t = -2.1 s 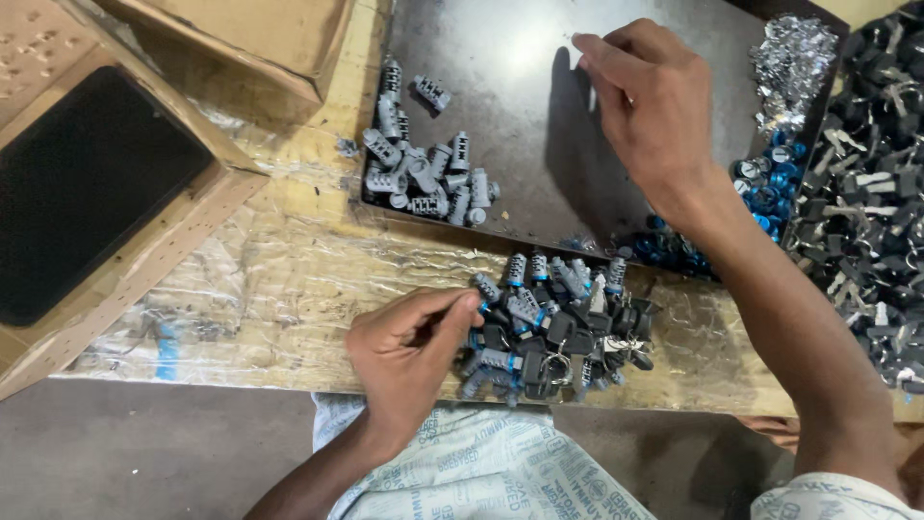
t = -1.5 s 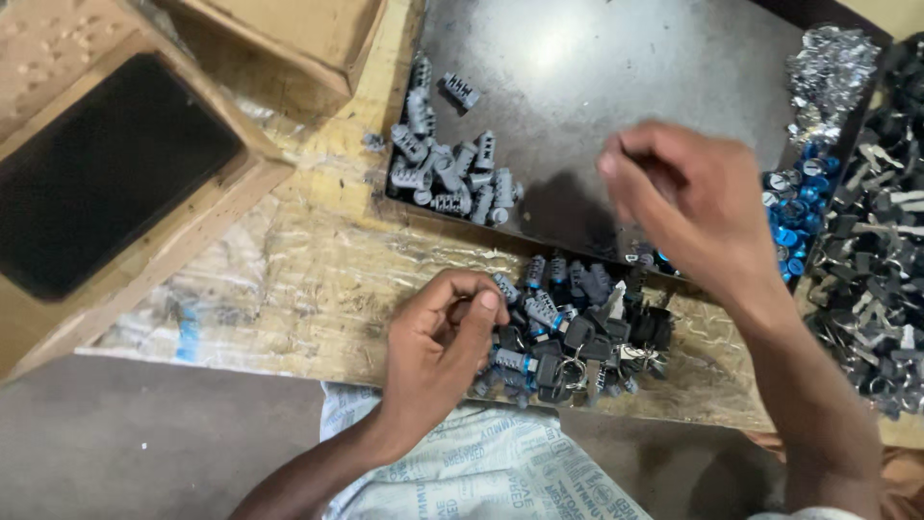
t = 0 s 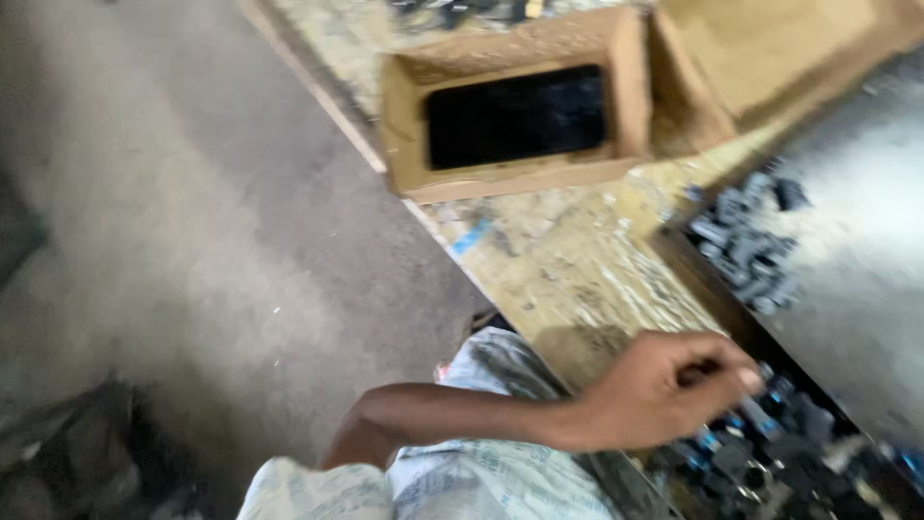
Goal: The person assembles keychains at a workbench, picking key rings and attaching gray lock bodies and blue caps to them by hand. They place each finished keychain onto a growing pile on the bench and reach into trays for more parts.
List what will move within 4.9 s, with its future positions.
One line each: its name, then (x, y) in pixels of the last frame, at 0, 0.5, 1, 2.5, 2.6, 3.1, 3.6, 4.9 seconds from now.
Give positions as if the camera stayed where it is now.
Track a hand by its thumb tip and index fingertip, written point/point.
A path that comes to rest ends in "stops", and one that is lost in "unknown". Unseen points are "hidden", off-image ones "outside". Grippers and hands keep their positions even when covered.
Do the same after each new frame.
gray lock cylinder: (790, 194) (790, 194) (790, 194) (790, 194) (790, 194) (880, 233) (771, 506) (777, 511)
left hand: (745, 379)/(744, 391) (715, 379)/(715, 392) (721, 392)/(721, 401) (754, 463)/(759, 474) (744, 443)/(750, 460) (699, 370)/(702, 387) (748, 446)/(754, 480) (759, 499)/(764, 488)
right hand: (862, 369)/(865, 357) (901, 192)/(923, 154) (923, 207)/outside (775, 481)/(796, 459) (809, 474)/(812, 455) (854, 251)/(869, 213) outside/(814, 513) (743, 490)/outside

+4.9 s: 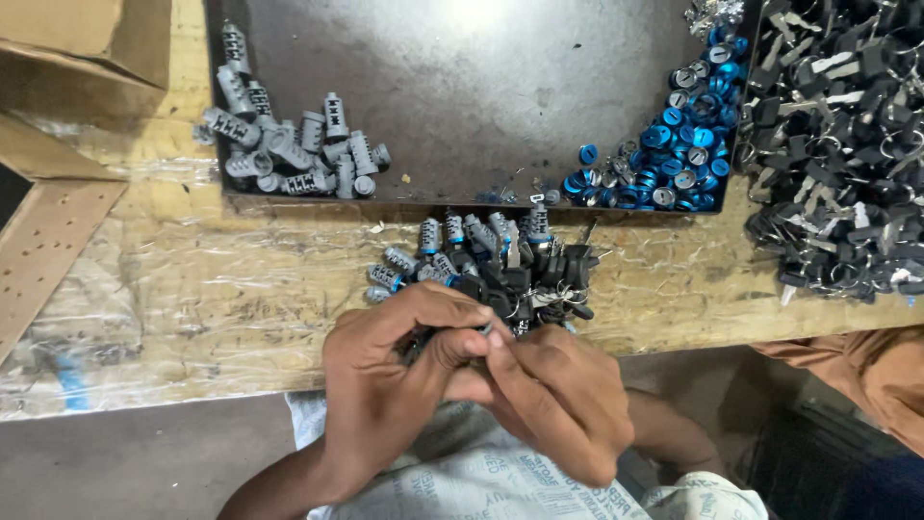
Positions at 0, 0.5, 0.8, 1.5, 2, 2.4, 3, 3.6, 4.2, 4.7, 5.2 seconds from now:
gray lock cylinder: (485, 329) (393, 283) (391, 280) hidden hidden hidden hidden hidden hidden hidden hidden
blue lock cap: (588, 153) (574, 119) (567, 109) (501, 426) (431, 406) (402, 302) (411, 277) (434, 277) hidden hidden hidden
left hand: (481, 324)/(475, 314) (381, 281)/(382, 272) (387, 285)/(385, 273) (498, 432)/(483, 398) (433, 406)/(433, 380) (411, 305)/(409, 282) (424, 289)/(424, 262) (421, 291)/(433, 255) (358, 283)/(361, 275) (398, 284)/(412, 282) (481, 330)/(491, 346)
right hand: (452, 343)/(493, 327) (586, 114)/(584, 99) (579, 121)/(577, 97) (492, 445)/(498, 403) (495, 410)/(484, 414) (498, 292)/(484, 276) (501, 292)/(478, 267) (468, 276)/(440, 258) outside outside (535, 354)/(512, 320)

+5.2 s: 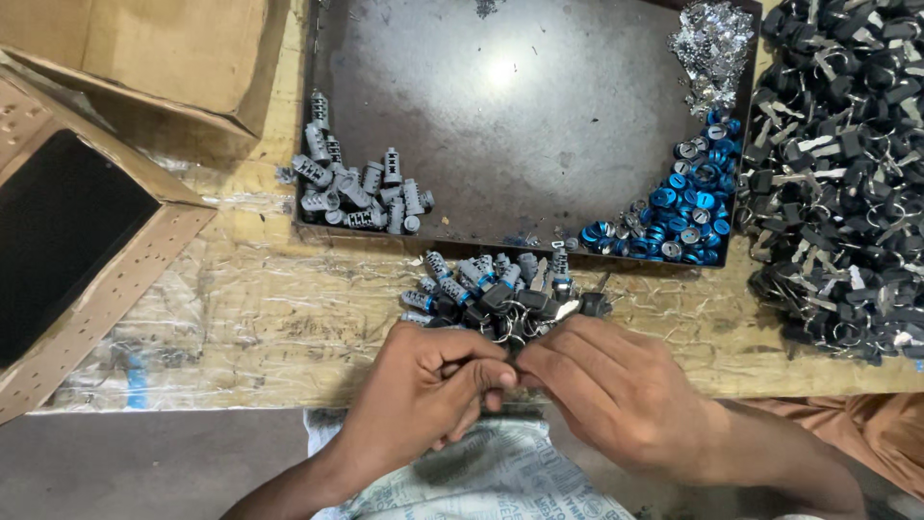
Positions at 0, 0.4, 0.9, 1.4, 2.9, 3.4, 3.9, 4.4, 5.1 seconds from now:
tiny metal lock shutter: hidden hidden hidden hidden hidden (499, 324) (538, 367) (536, 388) (491, 310)
left hand: (503, 367)/(511, 383) (443, 315)/(450, 312) (419, 313)/(423, 312) (490, 330)/(493, 330) (438, 309)/(445, 314) (473, 325)/(487, 331) (516, 367)/(532, 366) (519, 384)/(535, 381) (484, 322)/(498, 325)
right hand: (553, 391)/(534, 356) (535, 106)/(532, 93) (508, 68)/(505, 60) (547, 322)/(551, 305) (420, 30)/(423, 25) (504, 346)/(517, 330) (550, 370)/(564, 376) (547, 385)/(568, 372) (503, 311)/(499, 295)

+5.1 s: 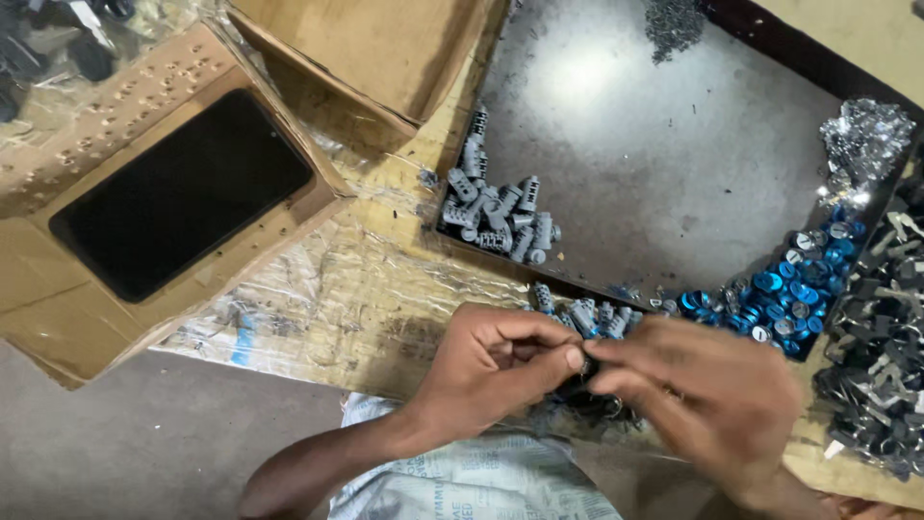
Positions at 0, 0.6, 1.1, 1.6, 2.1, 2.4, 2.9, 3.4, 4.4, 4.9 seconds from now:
gray lock cylinder: hidden (587, 148) (623, 399) (605, 403) (606, 429) (604, 416) (542, 414) (488, 352) (522, 391) (566, 403)
left hand: (572, 357)/(582, 362) (556, 352)/(560, 359) (604, 385)/(605, 410) (593, 399)/(580, 410) (600, 420)/(587, 425) (586, 413)/(574, 412) (530, 410)/(529, 390) (482, 353)/(474, 336) (520, 389)/(517, 368) (566, 404)/(567, 388)
right hand: (597, 353)/(596, 336) (575, 164)/(591, 143) (621, 404)/(639, 375) (601, 416)/(634, 398) (593, 433)/(634, 418) (591, 432)/(629, 420) (562, 458)/(587, 438) (694, 251)/(703, 252) (685, 232)/(670, 204) (653, 218)/(661, 203)

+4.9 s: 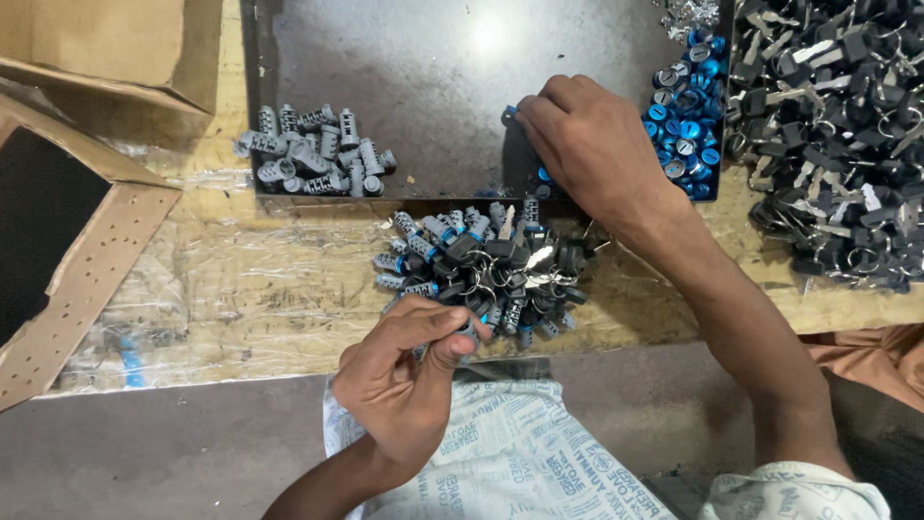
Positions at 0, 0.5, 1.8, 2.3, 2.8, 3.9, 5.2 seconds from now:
blue lock cap: (511, 113) (512, 367) (439, 305) (447, 299) (469, 289) hidden hidden
black-headed keys on ring: hidden hidden (501, 297) (476, 295) hidden hidden hidden
left hand: (468, 330)/(460, 313) (514, 378)/(498, 367) (446, 312)/(442, 286) (430, 316)/(446, 283) (463, 303)/(461, 271) (490, 314)/(505, 315) (480, 315)/(484, 320)
right hand: (525, 127)/(527, 109) (524, 372)/(526, 345) (525, 302)/(529, 285) (515, 300)/(493, 275) (497, 295)/(476, 263) (524, 328)/(523, 305) (543, 330)/(532, 324)

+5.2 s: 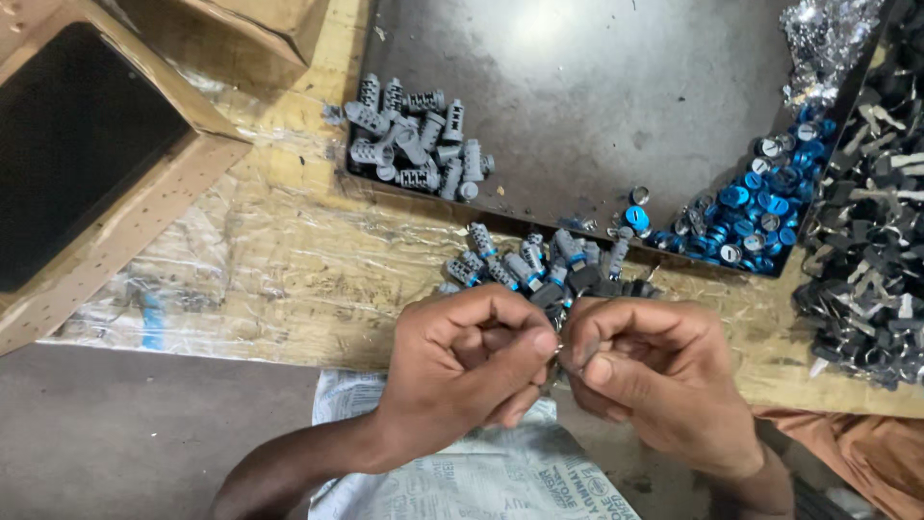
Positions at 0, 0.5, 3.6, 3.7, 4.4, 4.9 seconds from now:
tiny metal lock shutter: (559, 347) (574, 344) hidden hidden (542, 349) (531, 353)
left hand: (535, 338)/(537, 344) (557, 344)/(557, 349) (461, 245)/(468, 251) (460, 253)/(469, 261) (519, 344)/(536, 345) (511, 351)/(529, 347)
right hand: (598, 370)/(584, 359) (599, 346)/(583, 336) unknown

